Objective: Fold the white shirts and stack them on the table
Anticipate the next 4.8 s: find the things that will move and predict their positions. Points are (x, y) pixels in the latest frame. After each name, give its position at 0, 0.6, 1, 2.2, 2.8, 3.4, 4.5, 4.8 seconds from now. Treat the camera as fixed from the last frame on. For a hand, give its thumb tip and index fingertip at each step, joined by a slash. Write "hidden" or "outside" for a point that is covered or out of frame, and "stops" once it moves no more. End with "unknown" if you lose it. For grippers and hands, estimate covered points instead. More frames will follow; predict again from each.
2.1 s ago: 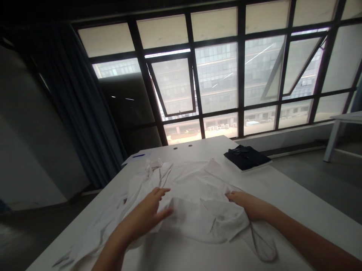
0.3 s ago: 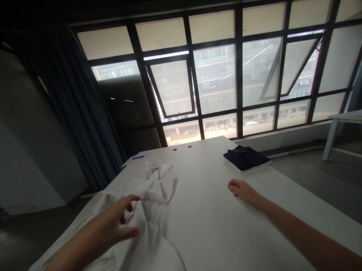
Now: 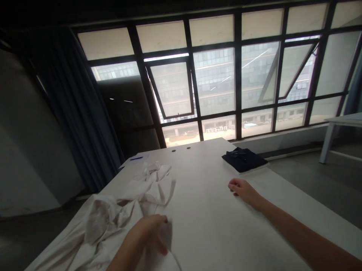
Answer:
white shirt with ties: (110, 226) (118, 225) hidden (71, 234) stops
dark navy shirt: (244, 159) (244, 159) (244, 159) (244, 159) (243, 158) (182, 218) (206, 200) (212, 207)
left hand: (162, 255)/(167, 219) (181, 254)/(180, 249) unknown
right hand: (229, 186)/(230, 188) (230, 186)/(230, 190) (230, 189)/(231, 193) (244, 171)/(244, 169) (239, 164)/(238, 167) (210, 216)/(206, 217) (242, 167)/(242, 164) (248, 165)/(248, 164)

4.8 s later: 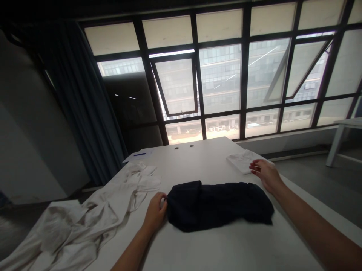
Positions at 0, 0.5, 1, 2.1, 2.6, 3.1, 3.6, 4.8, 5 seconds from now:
dark navy shirt: (216, 205) (216, 203) (207, 195) (210, 215) (209, 215) (206, 211) (200, 209) (234, 212) (225, 217)
left hand: (166, 201)/(168, 201) (191, 224)/(193, 213) (139, 196)/(138, 196) (186, 248)/(186, 239) (213, 260)/(215, 251) (148, 203)/(149, 203) (160, 224)/(164, 205) (200, 239)/(199, 206) (173, 214)/(181, 205)
right hand: (254, 165)/(253, 163) (214, 207)/(214, 207) (223, 186)/(225, 194) (234, 189)/(231, 182) (233, 190)/(230, 189) (248, 176)/(245, 176) (232, 228)/(221, 204) unknown

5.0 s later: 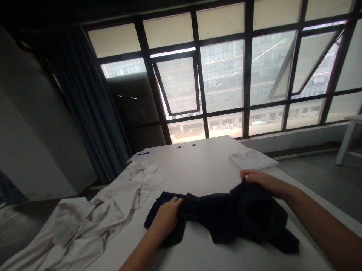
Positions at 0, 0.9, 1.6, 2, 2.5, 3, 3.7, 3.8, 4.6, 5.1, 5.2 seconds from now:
dark navy shirt: (225, 215) hidden (131, 200) (129, 206) stops
white collared shirt: (253, 160) (253, 160) (253, 160) (253, 160) (253, 160) (196, 200) (205, 204) (206, 204) (222, 201) (224, 204) (225, 200)
right hand: (246, 180)/(246, 182) (227, 224)/(222, 221) (240, 191)/(239, 191) (245, 182)/(245, 172) (245, 171)/(245, 172) (220, 215)/(216, 212) (212, 227)/(206, 211) (215, 211)/(212, 210) (242, 182)/(240, 179) (228, 193)/(229, 195) (231, 190)/(232, 193)

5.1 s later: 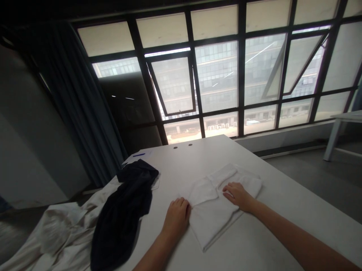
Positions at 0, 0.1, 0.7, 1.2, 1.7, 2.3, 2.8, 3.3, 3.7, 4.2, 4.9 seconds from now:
white collared shirt: (219, 202) (220, 198) (220, 185) (221, 185) (220, 186) (217, 195) (216, 200) (209, 214) (210, 218) (212, 214) (215, 213)
left hand: (188, 205)/(189, 208) (181, 202)/(183, 205) (178, 200)/(179, 197) (201, 227)/(209, 206) (200, 225)/(208, 210) (192, 227)/(200, 212) (196, 235)/(194, 238) (198, 258)/(201, 259) (186, 215)/(185, 201) (159, 190)/(160, 187) (226, 260)/(226, 253)
right hand: (225, 191)/(225, 193) (227, 188)/(229, 191) (228, 192)/(233, 197) (223, 189)/(222, 188) (219, 191)/(222, 182) (206, 239)/(203, 235) (222, 196)/(228, 200) (225, 216)/(224, 200) (225, 189)/(226, 192) unknown

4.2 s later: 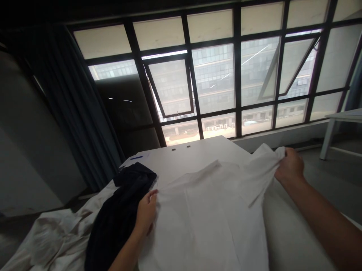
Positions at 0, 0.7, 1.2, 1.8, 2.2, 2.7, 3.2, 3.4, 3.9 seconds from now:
white collared shirt: (210, 217) (214, 217) (213, 217) (213, 218) (207, 217) (203, 224) (215, 225) (216, 227) (204, 228)
left hand: (156, 194)/(157, 191) (224, 266)/(225, 258) (221, 270)/(221, 263) (183, 208)/(186, 206) (154, 196)/(151, 190) (175, 216)/(177, 218) (213, 259)/(220, 241) (203, 257)/(215, 245) (184, 240)/(184, 211)

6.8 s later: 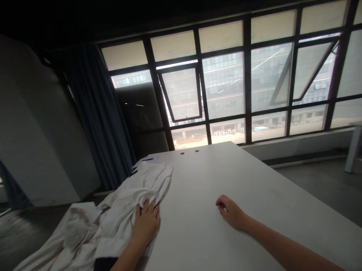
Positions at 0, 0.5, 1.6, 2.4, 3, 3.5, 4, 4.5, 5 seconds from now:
left hand: (156, 216)/(160, 207) (214, 227)/(212, 208) unknown
right hand: (220, 210)/(216, 208) (219, 213)/(215, 200) (219, 221)/(215, 205) unknown

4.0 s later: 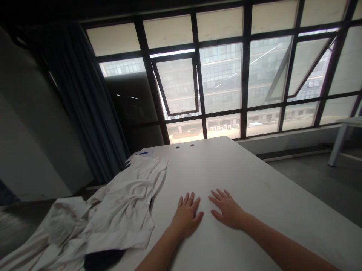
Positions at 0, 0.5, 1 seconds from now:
left hand: (202, 213)/(200, 198) (203, 213)/(201, 197) (186, 215)/(186, 201)

